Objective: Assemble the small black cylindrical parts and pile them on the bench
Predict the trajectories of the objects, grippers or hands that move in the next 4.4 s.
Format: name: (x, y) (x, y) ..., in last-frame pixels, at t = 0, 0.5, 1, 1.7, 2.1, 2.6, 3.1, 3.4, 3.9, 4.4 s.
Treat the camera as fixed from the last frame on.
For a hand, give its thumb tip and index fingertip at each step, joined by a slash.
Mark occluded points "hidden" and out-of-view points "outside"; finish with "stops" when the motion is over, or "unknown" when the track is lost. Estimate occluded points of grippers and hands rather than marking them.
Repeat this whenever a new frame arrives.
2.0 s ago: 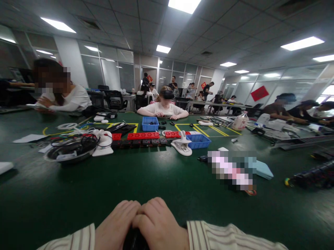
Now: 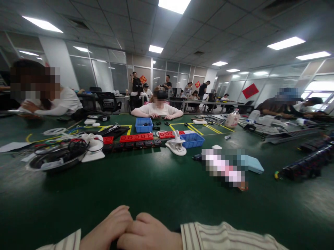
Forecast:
black cylindrical plastic part: (117, 245) (128, 249) (124, 249) outside outside outside outside outside outside outside
left hand: outside/(132, 248) outside/(138, 232) outside/(138, 239) outside outside/(142, 234) outside outside/(143, 234) outside/(142, 243) outside/(138, 246) outside/(142, 243)
right hand: outside outside/(130, 235) outside outside outside/(120, 245) outside outside outside outside/(125, 246) outside

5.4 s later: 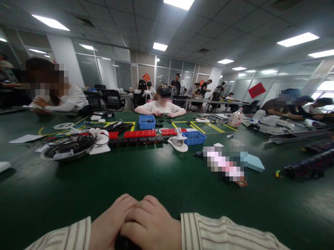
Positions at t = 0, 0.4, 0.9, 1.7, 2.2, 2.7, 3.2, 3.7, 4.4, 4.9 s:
black cylindrical plastic part: (126, 241) (130, 234) (129, 242) (128, 241) (134, 230) (129, 230) (132, 232) (128, 229) (134, 230) (123, 233)
left hand: outside/(144, 227) outside/(137, 232) outside/(146, 223) unknown
right hand: outside/(121, 229) outside/(132, 225) outside/(118, 230) outside/(118, 235) outside/(136, 214) (129, 248)/(127, 230) outside/(126, 220) (132, 243)/(129, 230) (122, 247)/(136, 220) outside

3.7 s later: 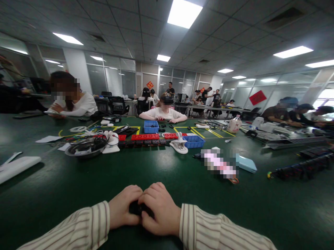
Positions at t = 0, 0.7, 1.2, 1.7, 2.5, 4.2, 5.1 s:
left hand: (139, 217)/(140, 209) (147, 230)/(143, 207) (144, 225)/(139, 215) (146, 230)/(142, 209) (145, 229)/(145, 207) (147, 226)/(145, 206) (146, 232)/(144, 207)
right hand: (143, 216)/(140, 207) (136, 216)/(145, 201) (143, 225)/(139, 223) (138, 215)/(145, 201) (140, 218)/(139, 206) (139, 220)/(145, 202) (131, 218)/(142, 204)

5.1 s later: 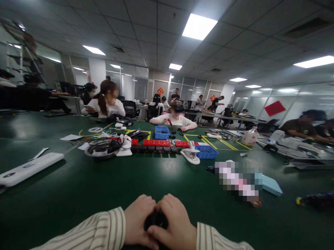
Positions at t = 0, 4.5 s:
right hand: (147, 231)/(157, 217) (158, 232)/(153, 208)

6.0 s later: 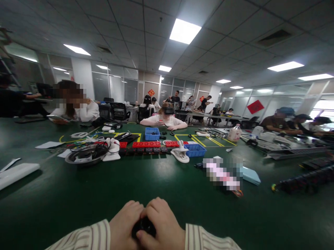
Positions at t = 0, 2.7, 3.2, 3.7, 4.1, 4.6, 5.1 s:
black cylindrical plastic part: (144, 228) (136, 237) (145, 231) (144, 233) (141, 237) (145, 231) (140, 238)
left hand: (141, 241)/(143, 226) (143, 248)/(143, 237) (146, 248)/(146, 232) outside/(150, 227) (139, 246)/(147, 234) outside/(150, 226) outside/(148, 230)
right hand: (137, 237)/(142, 223) outside/(132, 241) (132, 240)/(146, 224) (137, 243)/(142, 219) (136, 247)/(141, 231) (133, 242)/(145, 220) (138, 249)/(137, 230)

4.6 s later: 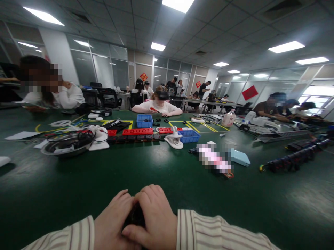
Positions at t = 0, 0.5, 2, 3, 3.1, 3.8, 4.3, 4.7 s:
black cylindrical plastic part: (134, 219) (130, 226) (124, 225) (123, 229) (131, 228) (123, 225) (131, 229) (123, 223)
left hand: (138, 243)/(142, 212) (133, 239)/(139, 216) (133, 241)/(137, 223) (132, 239)/(141, 220) outside/(142, 214) unknown
right hand: (119, 234)/(134, 209) (125, 239)/(124, 220) (127, 245)/(126, 234) (127, 246)/(123, 233) outside/(124, 215) (128, 248)/(124, 240) outside/(128, 216) outside/(124, 242)

